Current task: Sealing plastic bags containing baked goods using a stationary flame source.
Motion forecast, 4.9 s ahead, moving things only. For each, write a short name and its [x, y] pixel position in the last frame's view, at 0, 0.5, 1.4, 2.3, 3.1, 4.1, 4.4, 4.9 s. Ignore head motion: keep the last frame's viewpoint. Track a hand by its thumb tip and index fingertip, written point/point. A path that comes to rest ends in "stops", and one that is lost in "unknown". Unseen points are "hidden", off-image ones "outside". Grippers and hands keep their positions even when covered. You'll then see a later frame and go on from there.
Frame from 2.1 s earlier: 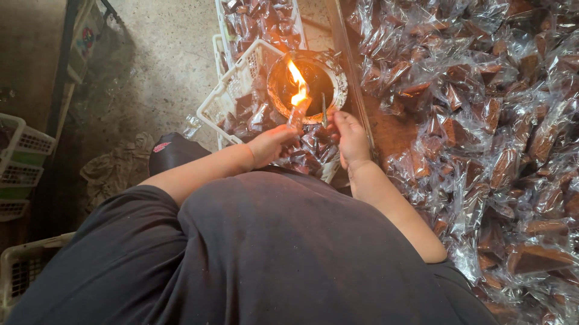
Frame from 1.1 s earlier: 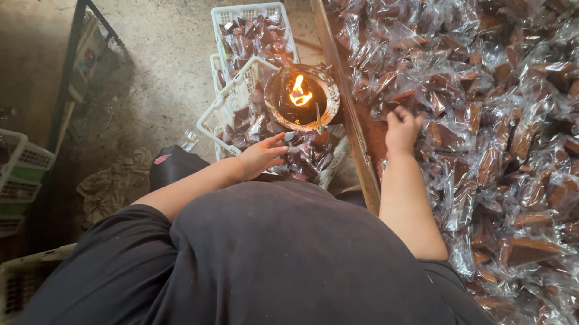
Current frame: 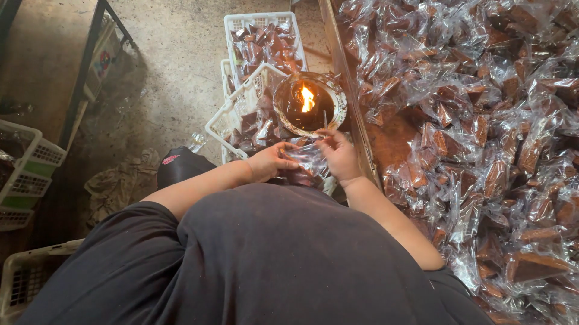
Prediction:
cake wedge in clear plastic bag: [305, 156] [303, 155] [304, 154] [301, 128] [291, 151] [274, 160] stops
left hand: [299, 166]/[299, 148] [291, 154]/[288, 155] [303, 172]/[296, 168] [304, 137]/[304, 147] [293, 144]/[286, 138] [270, 145]/[268, 141] [216, 165]/[210, 153] [200, 175]/[185, 164]
right hand: [316, 143]/[319, 131] [308, 154]/[307, 141] [321, 139]/[318, 136] [329, 132]/[323, 131] [337, 125]/[339, 123] [376, 117]/[390, 104] [431, 108]/[475, 102] [441, 131]/[476, 135]

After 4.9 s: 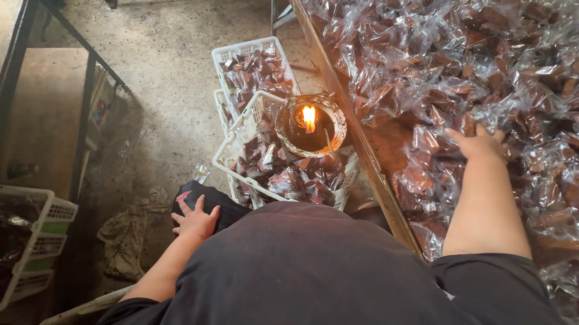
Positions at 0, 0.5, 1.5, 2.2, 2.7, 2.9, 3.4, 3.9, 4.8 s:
cake wedge in clear plastic bag: hidden hidden hidden [430, 114] [314, 177] [324, 166] [316, 175] [317, 171] [314, 170]
left hand: [218, 205]/[202, 197] [221, 206]/[206, 196] [212, 206]/[201, 198] [212, 205]/[200, 197] [282, 185]/[278, 167] [326, 186]/[322, 158] [305, 165]/[313, 168] [312, 178]/[308, 162] [310, 180]/[304, 166]
right hand: [447, 128]/[480, 126] [423, 136]/[436, 120] [383, 154]/[399, 129] [410, 123]/[429, 119] [327, 190]/[326, 172] [324, 179]/[327, 160] [320, 194]/[326, 154] [351, 158]/[348, 156] [326, 177]/[327, 172]

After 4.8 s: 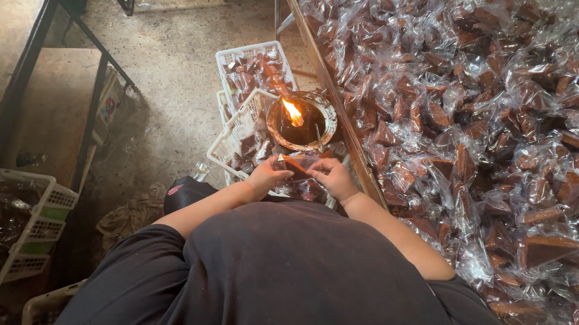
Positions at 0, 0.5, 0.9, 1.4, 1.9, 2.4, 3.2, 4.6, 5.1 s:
cake wedge in clear plastic bag: [299, 166] [297, 170] [303, 172] [299, 170] [308, 173] [296, 145] [302, 169] hidden hidden
cake wedge in clear plastic bag: [378, 159] [378, 159] [378, 159] [378, 159] [378, 159] [378, 159] [378, 159] [301, 175] [300, 164]
left hand: [294, 175]/[290, 162] [297, 173]/[300, 165] [298, 175]/[297, 171] [288, 166]/[285, 159] [306, 193]/[303, 175] [300, 159]/[300, 163] [299, 170]/[294, 154] [299, 167]/[303, 171] [295, 168]/[288, 160]
right hand: [310, 172]/[311, 168] [303, 177]/[303, 168] [310, 175]/[326, 139] [313, 169]/[315, 175] [311, 170]/[316, 146] [337, 148]/[333, 143] [313, 170]/[311, 171] [304, 192]/[300, 158] [319, 161]/[326, 146]

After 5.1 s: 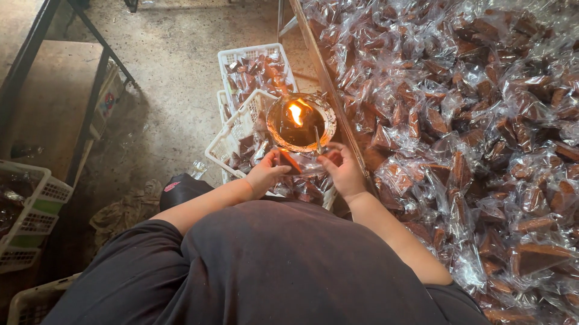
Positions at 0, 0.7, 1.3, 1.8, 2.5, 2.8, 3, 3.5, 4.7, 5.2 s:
cake wedge in clear plastic bag: [299, 163] [301, 167] [304, 175] [292, 144] [303, 183] [273, 175] stops
left hand: [294, 167]/[287, 159] [293, 170]/[289, 156] [303, 189]/[302, 181] [292, 152]/[300, 159] [301, 177]/[298, 171] [290, 172]/[280, 166] [282, 177]/[279, 177] [251, 177]/[250, 182] [228, 181]/[226, 186] [225, 179]/[226, 185]
right hand: [317, 161]/[325, 146] [314, 167]/[313, 168] [327, 156]/[319, 151] [336, 152]/[330, 150] [305, 170]/[311, 182] [316, 160]/[317, 172] [318, 161]/[318, 173] [327, 161]/[325, 170] [327, 155]/[316, 148] [308, 124]/[292, 106]

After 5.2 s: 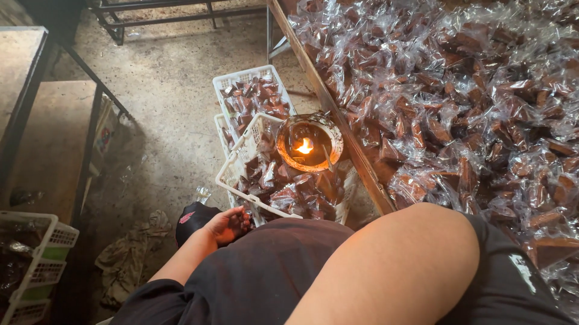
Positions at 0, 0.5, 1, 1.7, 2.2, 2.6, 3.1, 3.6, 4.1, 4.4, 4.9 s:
cake wedge in clear plastic bag: hidden hidden [392, 152] [325, 185] [316, 191] [321, 192] [315, 187] [312, 168] [328, 189] [317, 193] [273, 179]
left hand: [241, 207]/[243, 213] [243, 208]/[244, 213] [241, 211]/[242, 216] [331, 203]/[320, 196] [311, 185]/[310, 183] [318, 199]/[310, 185] [306, 186]/[300, 187] [324, 184]/[320, 188] [333, 198]/[328, 198] [317, 196]/[308, 177] [284, 186]/[275, 178]
right hand: [337, 154]/[319, 138] [352, 148]/[338, 128] [374, 159]/[389, 158] [326, 197]/[333, 164] [330, 199]/[323, 192] [339, 175]/[337, 172] [326, 184]/[327, 182] [352, 164]/[349, 163] [334, 178]/[330, 176] [323, 191]/[324, 192] [379, 160]/[392, 151]

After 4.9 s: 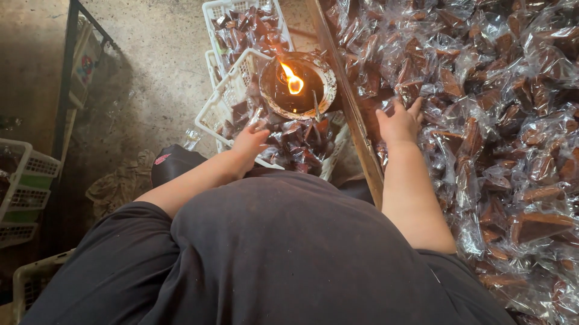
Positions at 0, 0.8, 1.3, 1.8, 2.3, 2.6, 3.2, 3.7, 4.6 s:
cake wedge in clear plastic bag: [406, 96] [293, 124] [296, 136] [296, 142] [305, 133] [293, 108] [302, 130] [272, 134] hidden
left hand: [267, 132]/[259, 123] [289, 132]/[290, 122] [297, 148]/[293, 133] [290, 137]/[289, 134] [305, 153]/[297, 147] [294, 114]/[291, 122] [300, 142]/[295, 124] [279, 136]/[265, 132] [288, 134]/[289, 120]
right hand: [375, 112]/[393, 103] [319, 126]/[336, 92] [310, 135]/[306, 133] [302, 151]/[304, 136] [336, 116]/[330, 122] [336, 110]/[333, 111] [320, 122]/[322, 122] [370, 101]/[378, 96] [337, 105]/[359, 88]

